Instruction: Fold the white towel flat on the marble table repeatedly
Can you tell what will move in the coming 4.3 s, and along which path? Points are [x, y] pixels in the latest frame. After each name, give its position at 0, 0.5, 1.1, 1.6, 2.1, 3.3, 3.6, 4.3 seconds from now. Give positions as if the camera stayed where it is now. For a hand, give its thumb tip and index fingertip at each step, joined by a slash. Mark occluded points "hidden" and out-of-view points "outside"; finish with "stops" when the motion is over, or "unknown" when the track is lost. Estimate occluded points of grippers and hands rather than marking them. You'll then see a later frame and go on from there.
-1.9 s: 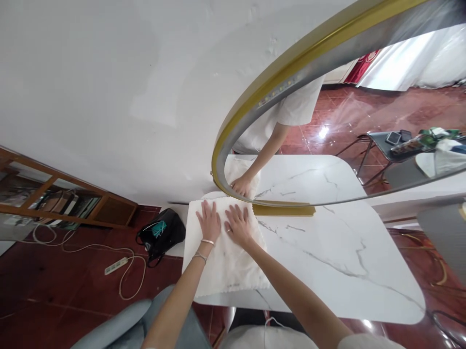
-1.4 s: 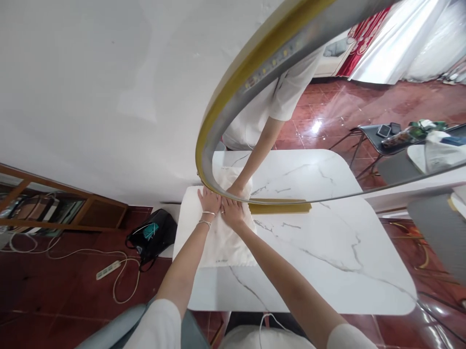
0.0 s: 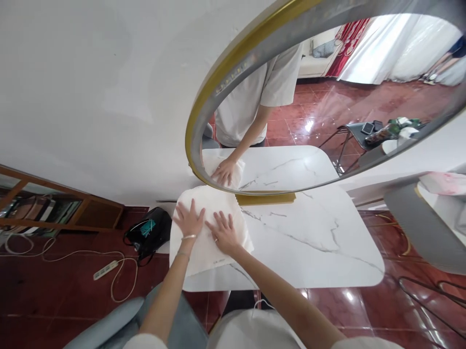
white towel: [211, 229] [213, 249] [219, 242] [274, 251] [284, 252] [343, 247] [325, 247] [299, 251]
left hand: [202, 211]/[192, 202] [206, 269]/[196, 255] [214, 248]/[206, 236] [267, 263]/[260, 242] [278, 264]/[276, 243] [336, 260]/[334, 240] [306, 255]/[307, 238] [264, 210]/[259, 204]
right hand: [211, 235]/[206, 221] [218, 282]/[211, 258] [221, 230]/[224, 212] [278, 242]/[284, 226] [289, 245]/[295, 229] [351, 240]/[355, 224] [323, 238]/[330, 222] [313, 209]/[308, 204]

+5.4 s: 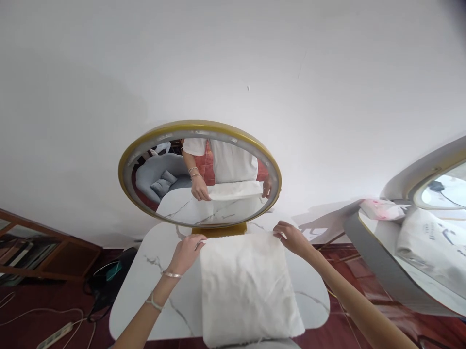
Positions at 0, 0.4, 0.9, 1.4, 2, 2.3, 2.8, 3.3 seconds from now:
white towel: [248, 287] [238, 193] [233, 184] [230, 180] [220, 162] [214, 164] [237, 182] [248, 188]
left hand: [202, 241]/[206, 239] [195, 184]/[193, 176] [215, 177]/[212, 163] [210, 159]/[211, 158] [200, 127]/[202, 121] [198, 137]/[197, 122] [276, 161]/[270, 154] [277, 170]/[280, 168]
right hand: [279, 233]/[275, 236] [287, 183]/[292, 172] [249, 186]/[249, 173] [255, 170]/[257, 163] [250, 146]/[243, 131] [221, 148]/[222, 129] [275, 183]/[282, 172] unknown

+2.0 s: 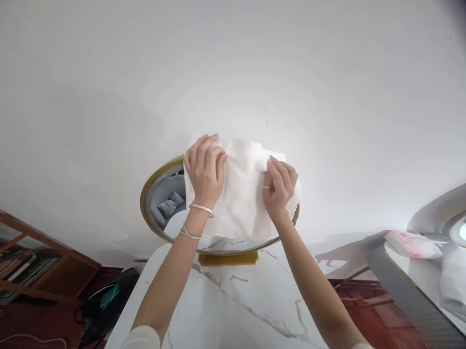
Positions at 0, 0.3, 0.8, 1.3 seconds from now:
white towel: [242, 190] [235, 191] [254, 208] [266, 215]
left hand: [226, 157]/[226, 150] [222, 165]/[221, 151] [298, 190]/[290, 182] [298, 199]/[300, 196]
right hand: [271, 175]/[265, 161] [242, 176]/[244, 158] [294, 211]/[301, 200] unknown

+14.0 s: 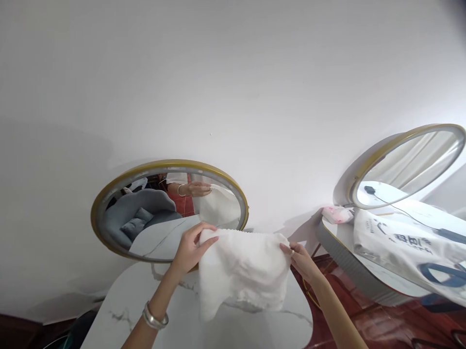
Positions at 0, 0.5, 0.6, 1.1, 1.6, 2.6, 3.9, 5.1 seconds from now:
white towel: [244, 271] [250, 258] [251, 258] [269, 300] [263, 300] [262, 275] [259, 267] [262, 272]
left hand: [216, 236]/[215, 233] [211, 250]/[206, 252] [211, 254]/[206, 255] [210, 250]/[207, 253] [244, 282]/[246, 267] [248, 244]/[253, 237] [264, 294]/[260, 272] [248, 250]/[247, 246]
right hand: [281, 246]/[276, 247] [293, 239]/[294, 245] [295, 242]/[296, 244] [312, 246]/[313, 246] [274, 276]/[275, 263] [260, 245]/[253, 235] [258, 246]/[256, 236] [266, 254]/[268, 251]

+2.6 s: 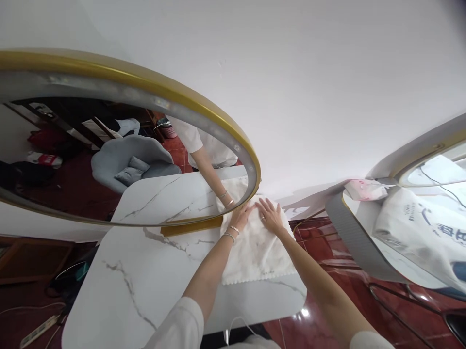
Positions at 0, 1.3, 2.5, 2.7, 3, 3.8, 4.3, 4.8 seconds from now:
white towel: [258, 242] [256, 236] [259, 240] [259, 237] [260, 242] [238, 280] [209, 290] [165, 298]
left hand: [248, 211]/[254, 204] [258, 262]/[257, 242] [247, 217]/[246, 213] [245, 210]/[245, 205] [250, 222]/[247, 210] [230, 253]/[230, 237] [200, 261]/[201, 244] [157, 272]/[161, 257]
right hand: [261, 213]/[255, 202] [258, 214]/[258, 203] [266, 225]/[269, 220] [260, 212]/[264, 202] [263, 221]/[265, 209] [246, 264]/[246, 247] [214, 262]/[217, 247] [174, 271]/[174, 253]

